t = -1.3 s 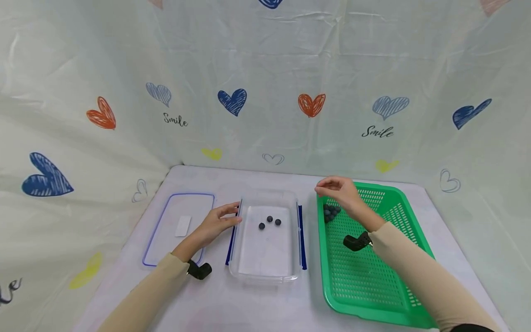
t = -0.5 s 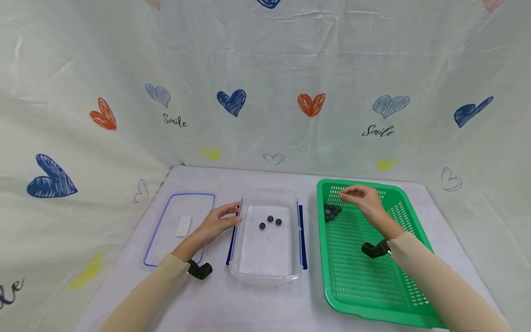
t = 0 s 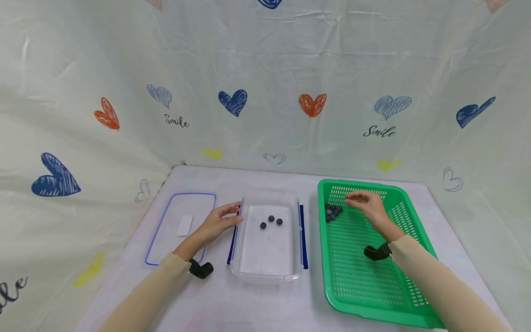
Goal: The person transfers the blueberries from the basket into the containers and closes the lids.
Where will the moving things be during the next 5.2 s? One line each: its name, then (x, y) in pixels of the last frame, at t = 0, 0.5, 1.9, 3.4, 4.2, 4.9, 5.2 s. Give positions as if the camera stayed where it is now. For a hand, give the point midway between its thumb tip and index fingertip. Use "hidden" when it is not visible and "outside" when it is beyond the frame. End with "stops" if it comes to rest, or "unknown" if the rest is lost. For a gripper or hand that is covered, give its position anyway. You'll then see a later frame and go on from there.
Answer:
blueberry: (339, 209) (339, 209) (340, 210) (342, 210) (347, 204) (343, 199) (341, 197)
right hand: (345, 200) (346, 205) (340, 211) (343, 209) (348, 205) (344, 200) (342, 199)

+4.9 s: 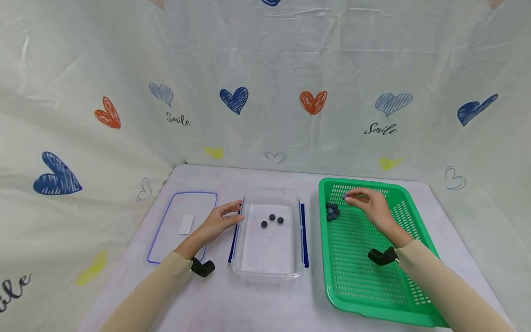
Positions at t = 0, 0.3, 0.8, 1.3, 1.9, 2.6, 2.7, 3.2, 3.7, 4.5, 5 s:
blueberry: (344, 196) (341, 195) (339, 193) (332, 193) (321, 190) (293, 193) (290, 193) (281, 200) (274, 210) (243, 253) (243, 253)
right hand: (345, 199) (344, 197) (340, 195) (334, 194) (323, 192) (301, 194) (298, 196) (286, 204) (279, 215) (279, 212) (295, 199)

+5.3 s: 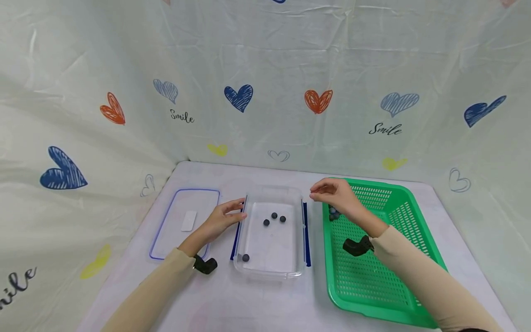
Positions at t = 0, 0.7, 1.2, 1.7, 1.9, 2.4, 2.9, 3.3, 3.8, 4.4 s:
right hand: (309, 195) (333, 195) (339, 202) (340, 206) (341, 207) (340, 210) (340, 211) (340, 211) (340, 211) (345, 207)

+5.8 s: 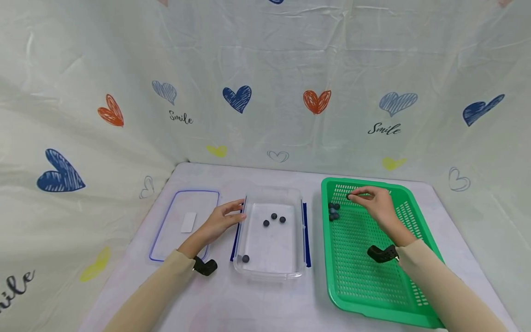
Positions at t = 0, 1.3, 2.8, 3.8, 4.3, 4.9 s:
blueberry: (348, 196) (326, 198) (284, 210) (272, 236) stops
right hand: (350, 196) (326, 197) (282, 212) (291, 206) (314, 197) (334, 199)

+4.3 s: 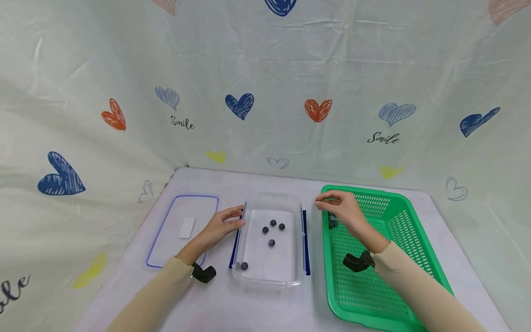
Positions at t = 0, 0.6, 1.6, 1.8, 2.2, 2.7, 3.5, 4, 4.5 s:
blueberry: (335, 223) (335, 223) (335, 223) (335, 223) (335, 224) (335, 224) (337, 223) (340, 218) (344, 214)
right hand: (314, 203) (334, 206) (336, 221) (336, 223) (335, 224) (335, 226) (337, 224) (340, 220) (343, 215)

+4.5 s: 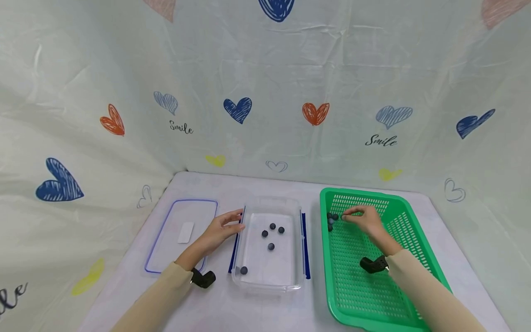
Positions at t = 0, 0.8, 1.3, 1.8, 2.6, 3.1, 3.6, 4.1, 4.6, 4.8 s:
blueberry: (343, 217) (342, 210) (332, 209) (316, 214) (299, 221) (273, 231) stops
right hand: (343, 218) (341, 211) (332, 209) (317, 215) (298, 223) (298, 220) (312, 211) (331, 209) (334, 217) (334, 220)

